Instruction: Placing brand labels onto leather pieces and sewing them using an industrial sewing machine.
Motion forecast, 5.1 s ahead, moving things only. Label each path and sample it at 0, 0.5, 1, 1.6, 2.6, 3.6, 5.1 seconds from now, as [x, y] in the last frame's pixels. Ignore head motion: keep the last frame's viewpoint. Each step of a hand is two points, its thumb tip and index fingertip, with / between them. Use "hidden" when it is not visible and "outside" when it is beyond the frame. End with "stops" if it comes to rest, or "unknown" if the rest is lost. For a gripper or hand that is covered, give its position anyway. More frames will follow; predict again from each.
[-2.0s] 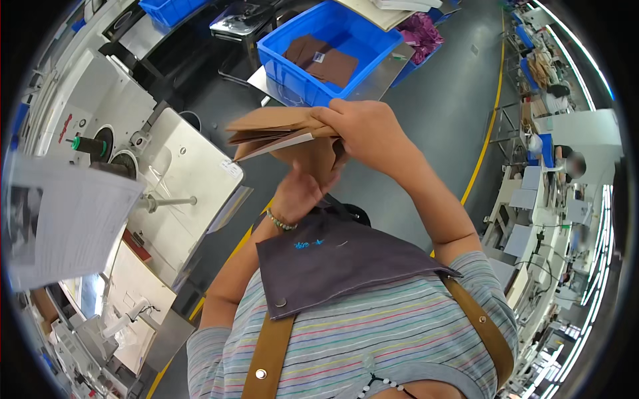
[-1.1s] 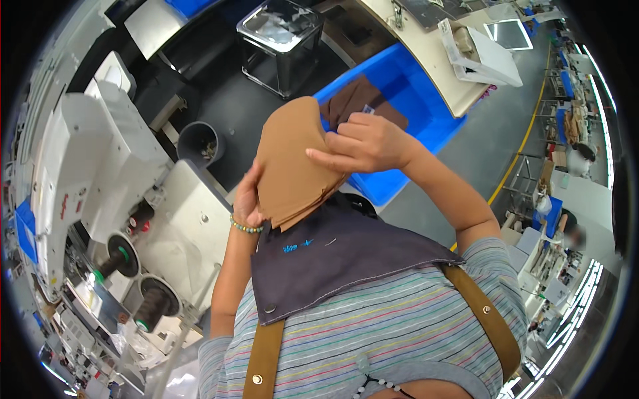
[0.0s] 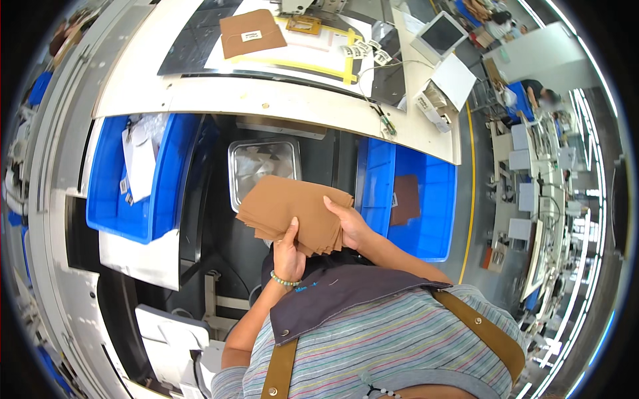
stack of brown leather pieces: [297, 212] [420, 152] [396, 13] [378, 39] stops
white Bimba y Lola label: hidden hidden hidden hidden hidden [404, 21] [386, 48]
left hand: [292, 219]/[295, 210] [230, 166]/[232, 164] [214, 76]/[199, 73] [210, 82]/[197, 77] [213, 77]/[198, 74] [229, 78]/[213, 68] [316, 157]/[337, 146]
right hand: [325, 199]/[313, 197] [437, 146]/[431, 141] [410, 9]/[405, 4] [390, 47]/[383, 53] [397, 58]/[402, 58] [405, 21]/[407, 22] [203, 106]/[191, 116]

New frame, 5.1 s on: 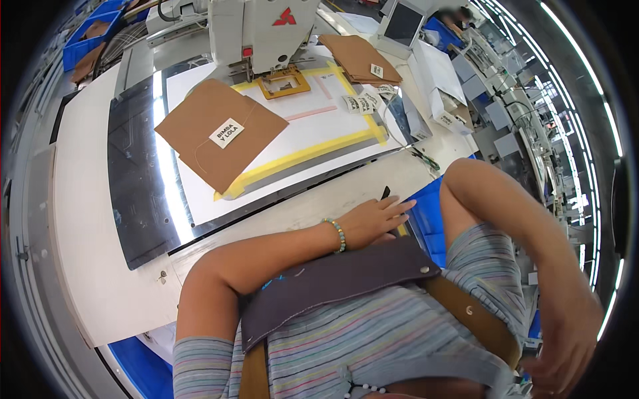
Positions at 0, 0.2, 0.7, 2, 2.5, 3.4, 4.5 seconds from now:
brown leather piece with sewn label: [222, 133] [222, 133] [224, 128] [196, 128] [210, 121] stops
left hand: [388, 240]/[405, 218] [379, 214]/[384, 198] [272, 134]/[254, 107] [207, 147]/[198, 106] [225, 149]/[227, 128] [240, 151]/[238, 137] [300, 167]/[304, 145]
right hand: [542, 385]/[540, 394] [383, 191]/[360, 188] [357, 199]/[340, 183] [389, 66]/[381, 59] [368, 73]/[364, 63] [336, 73]/[329, 63] [370, 78]/[366, 71]

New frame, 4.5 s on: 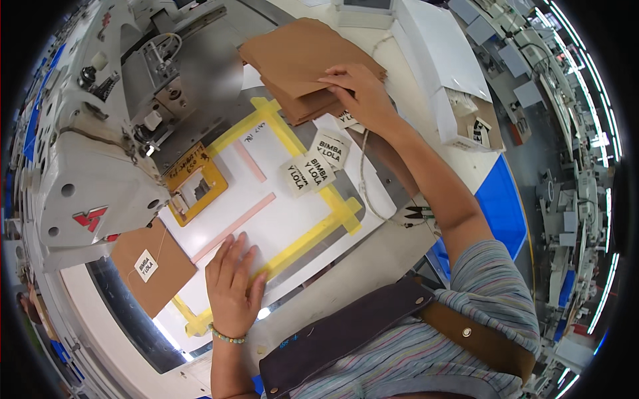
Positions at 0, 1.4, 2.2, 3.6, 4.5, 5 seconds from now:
brown leather piece: [310, 62] [242, 128] [232, 172] [206, 197] stops
white Bimba y Lola label: hidden [247, 135] [319, 134] [325, 137] stops
left hand: [257, 274]/[252, 250] [271, 267]/[265, 254] [243, 255]/[213, 226] [220, 269]/[194, 245] [211, 272]/[191, 250] [215, 272]/[196, 250]
right hand: [333, 87]/[324, 77] [268, 159]/[249, 162] [321, 134]/[312, 124] [279, 234]/[249, 196] [291, 226]/[266, 192] [291, 232]/[267, 203]

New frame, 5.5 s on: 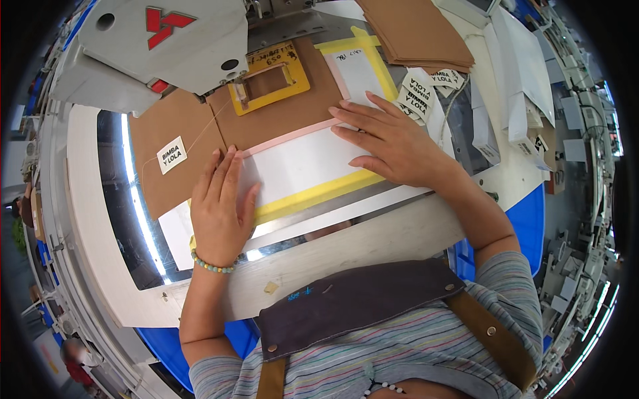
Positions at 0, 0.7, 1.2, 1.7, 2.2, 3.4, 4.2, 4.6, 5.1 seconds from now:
white Bimba y Lola label: [418, 85] [418, 85] [418, 65] [305, 145] [294, 133] [267, 88] [264, 89] stops
left hand: [248, 185]/[239, 154] [371, 357]/[420, 332] [373, 316]/[429, 279] [306, 159]/[305, 124] [267, 149]/[269, 124] [255, 128]/[255, 96] [255, 129]/[253, 100] [243, 131]/[237, 101] [243, 136]/[235, 105]
right hand: [353, 165]/[335, 127] [453, 78]/[444, 56] [432, 81]/[431, 76] [329, 140]/[323, 131] [309, 118]/[305, 111] [286, 69]/[280, 65] [305, 87]/[292, 84] [291, 97]/[266, 99] [288, 95]/[261, 100]

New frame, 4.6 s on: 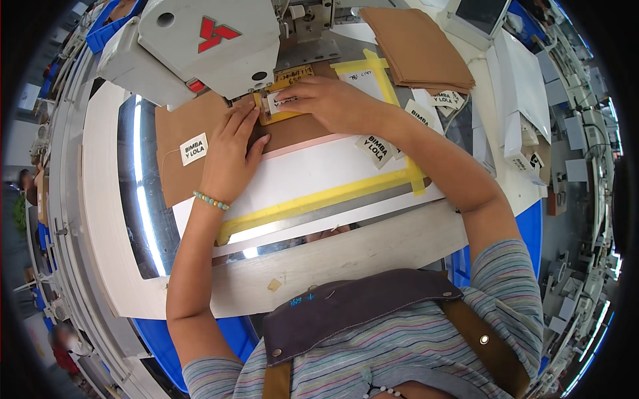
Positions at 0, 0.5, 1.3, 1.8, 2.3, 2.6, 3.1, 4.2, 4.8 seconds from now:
white Bimba y Lola label: [281, 102] [282, 101] [280, 92] [267, 100] stops
left hand: [262, 136]/[259, 108] [261, 141]/[256, 112] [258, 141]/[252, 107] [250, 141]/[247, 111] [257, 138]/[256, 105] [258, 141]/[259, 111] [263, 141]/[266, 112] [234, 118]/[234, 104] [232, 134]/[215, 106]
right hand: [307, 110]/[285, 109] [304, 107]/[280, 110] [299, 98]/[277, 99] [325, 95]/[303, 87] [410, 38]/[396, 31] [412, 39]/[397, 32] [406, 40]/[393, 36] [403, 44]/[390, 40] [411, 60]/[393, 52]

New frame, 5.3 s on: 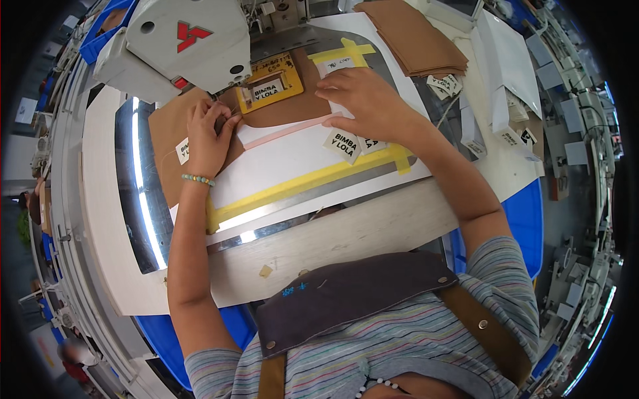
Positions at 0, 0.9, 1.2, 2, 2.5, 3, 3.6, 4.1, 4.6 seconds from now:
brown leather piece with sewn label: [190, 148] [196, 164] [198, 167] [168, 206] [145, 209] [145, 209] hidden hidden hidden
brown leather piece: [275, 95] [262, 104] [258, 108] [216, 137] [186, 129] [180, 131] [185, 128] stops
white Bimba y Lola label: [267, 90] [256, 100] [257, 99] [209, 147] [177, 136] stops
left hand: [237, 119]/[226, 116] [221, 127]/[222, 140] [233, 133]/[232, 144] [188, 182]/[185, 182] [179, 169]/[173, 142] [189, 169]/[183, 141] [229, 149]/[231, 131] [283, 151]/[290, 139] [287, 153]/[294, 142]
right hand: [327, 117]/[321, 92] [312, 128]/[305, 105] [296, 133]/[292, 113] [332, 176]/[318, 168] outside [447, 96]/[428, 76] [403, 63]/[400, 62] stops

